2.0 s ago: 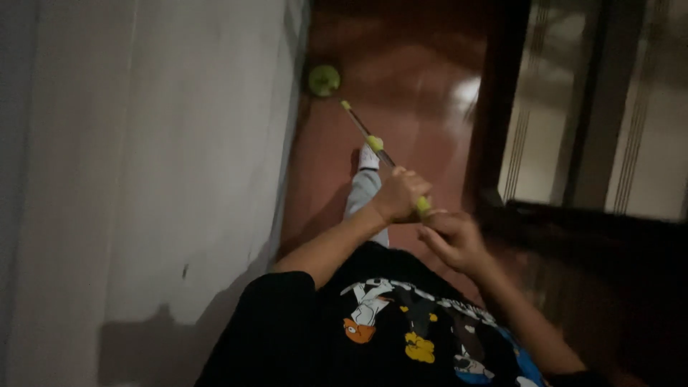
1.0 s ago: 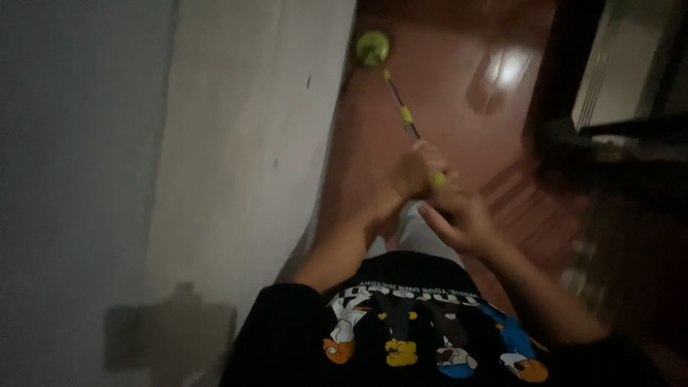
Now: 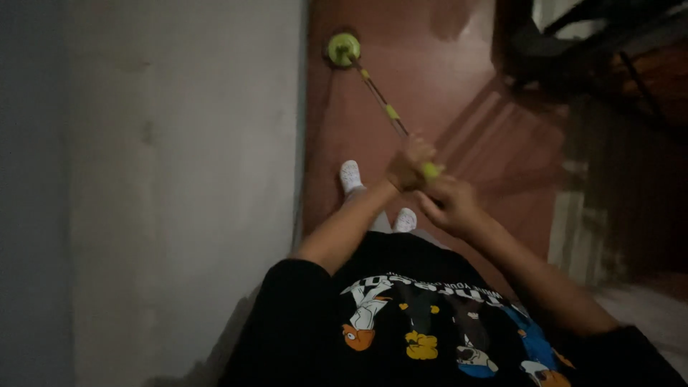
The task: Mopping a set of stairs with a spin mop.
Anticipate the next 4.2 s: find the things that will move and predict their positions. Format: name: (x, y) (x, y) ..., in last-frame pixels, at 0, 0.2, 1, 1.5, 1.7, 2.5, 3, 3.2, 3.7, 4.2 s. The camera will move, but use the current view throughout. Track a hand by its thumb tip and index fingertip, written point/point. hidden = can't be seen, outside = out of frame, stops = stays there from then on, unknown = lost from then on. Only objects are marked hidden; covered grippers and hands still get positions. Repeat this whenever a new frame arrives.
green spin mop: (390, 112) (416, 131) (361, 48) (438, 133) (446, 131) (412, 116) (406, 171) (418, 160) (450, 125) (447, 53)
left hand: (447, 169)/(435, 166) (454, 183)/(443, 184) (389, 81)/(392, 74) (490, 190)/(479, 190) (493, 189)/(481, 189) (414, 178)/(423, 166) (439, 222)/(428, 215) (450, 211)/(445, 204) (465, 177)/(460, 174) (440, 108)/(457, 90)
right hand: (416, 197)/(422, 194) (437, 229)/(443, 230) (373, 119)/(379, 121) (470, 241)/(473, 237) (473, 233)/(476, 227) (402, 209)/(410, 214) (428, 273)/(439, 273) (443, 257)/(453, 253) (447, 210)/(463, 214) (432, 124)/(440, 128)

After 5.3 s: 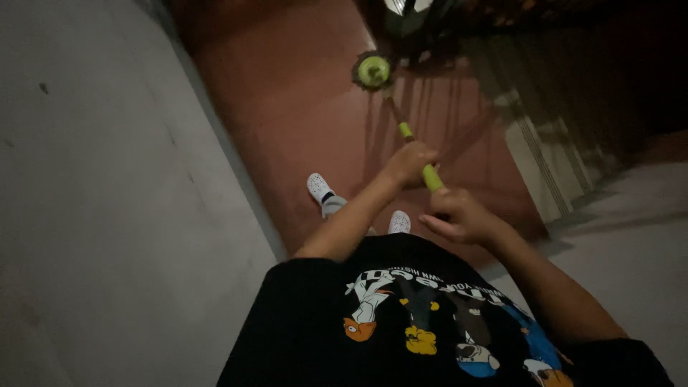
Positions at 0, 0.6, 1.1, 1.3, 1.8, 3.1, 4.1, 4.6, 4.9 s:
green spin mop: (405, 130) (327, 131) (393, 130) (389, 89) (397, 48) outside outside outside (352, 46)
left hand: (437, 167)/(430, 164) (371, 163)/(358, 164) (442, 175)/(425, 171) (427, 135)/(419, 132) (440, 88)/(431, 90) (365, 9)/(377, 21) outside (370, 16)/(368, 21) (404, 83)/(387, 82)
right hand: (423, 218)/(443, 217) (349, 223)/(358, 222) (402, 240)/(418, 241) (390, 188)/(397, 186) (450, 103)/(433, 108) (380, 8)/(368, 15) outside (385, 33)/(376, 39) (404, 101)/(395, 111)

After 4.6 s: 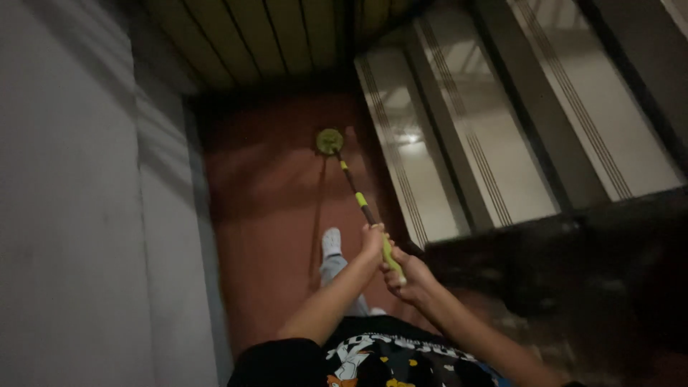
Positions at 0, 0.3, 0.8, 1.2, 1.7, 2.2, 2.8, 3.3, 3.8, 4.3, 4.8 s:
green spin mop: (360, 199) (372, 258) (354, 223) (374, 231) (346, 144) (349, 202) (363, 370) (351, 300) (369, 340) outside outside
left hand: (382, 223)/(381, 226) (410, 288)/(396, 285) (376, 245)/(361, 232) (407, 261)/(402, 243) (377, 164)/(372, 152) (378, 230)/(370, 212) outside (364, 321)/(367, 298) (388, 373)/(396, 360) outside outside
right hand: (396, 247)/(389, 250) (413, 313)/(405, 320) (379, 262)/(377, 264) (415, 282)/(405, 287) (379, 177)/(371, 180) (379, 250)/(373, 253) outside (355, 346)/(348, 351) outside outside outside

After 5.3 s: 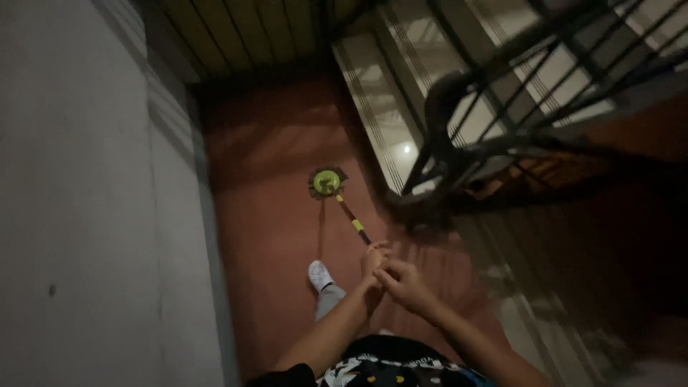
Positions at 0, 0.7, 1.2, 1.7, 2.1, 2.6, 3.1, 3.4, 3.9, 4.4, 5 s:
green spin mop: (357, 225) (340, 102) (333, 64) (312, 11) (304, 16) (318, 58) (324, 97) (314, 87) (289, 55) (282, 48) (293, 76)
left hand: (388, 251)/(391, 248) (369, 125)/(371, 124) (361, 95)/(363, 93) (342, 39)/(342, 36) (341, 46)/(342, 45) (345, 88)/(348, 88) (361, 130)/(358, 128) (353, 118)/(349, 116) (320, 88)/(317, 85) (315, 77)/(312, 75) (338, 105)/(333, 106)
right hand: (378, 272)/(379, 275) (356, 114)/(359, 123) (344, 65)/(347, 74) (327, 16)/(328, 21) (322, 5)/(323, 11) (334, 62)/(336, 69) (342, 114)/(343, 119) (334, 105)/(334, 110) (292, 53)/(295, 59) (287, 47)/(289, 53) (315, 84)/(314, 88)

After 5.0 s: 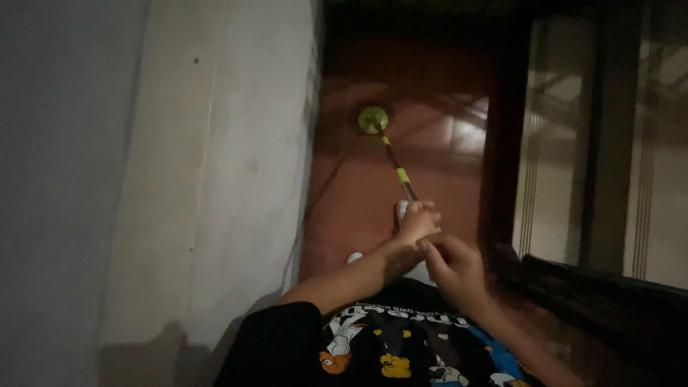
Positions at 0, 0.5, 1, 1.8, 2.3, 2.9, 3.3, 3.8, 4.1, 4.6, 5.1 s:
green spin mop: (402, 175) (367, 114) (351, 97) (343, 198) (321, 163) (297, 123) (305, 164) (318, 215) (326, 262) (375, 291) (464, 341)
left hand: (438, 212)/(431, 203) (401, 145)/(396, 137) (384, 128)/(379, 120) (386, 227)/(383, 217) (361, 185)/(357, 178) (323, 141)/(324, 133) (327, 174)/(328, 168) (345, 245)/(344, 233) (350, 293)/(350, 279) (400, 315)/(399, 302) (490, 384)/(480, 364)
right hand: (425, 247)/(421, 246) (378, 157)/(379, 162) (360, 135)/(363, 136) (354, 274)/(354, 274) (326, 213)/(329, 213) (296, 162)/(300, 162) (311, 214)/(314, 216) (309, 293)/(313, 291) (321, 343)/(324, 341) outside/(389, 382) outside

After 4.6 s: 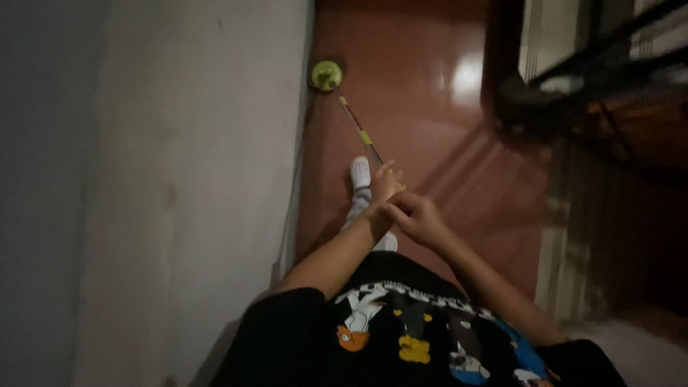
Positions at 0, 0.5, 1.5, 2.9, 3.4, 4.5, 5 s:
green spin mop: (364, 138) (457, 161) (473, 101) (527, 10) outside outside outside
left hand: (396, 171)/(395, 161) (489, 205)/(479, 194) (507, 168)/(499, 171) (531, 78)/(547, 64) outside outside (553, 5)/outside
right hand: (386, 206)/(386, 204) (485, 227)/(484, 229) (476, 158)/(474, 157) (550, 45)/(544, 49) outside outside outside

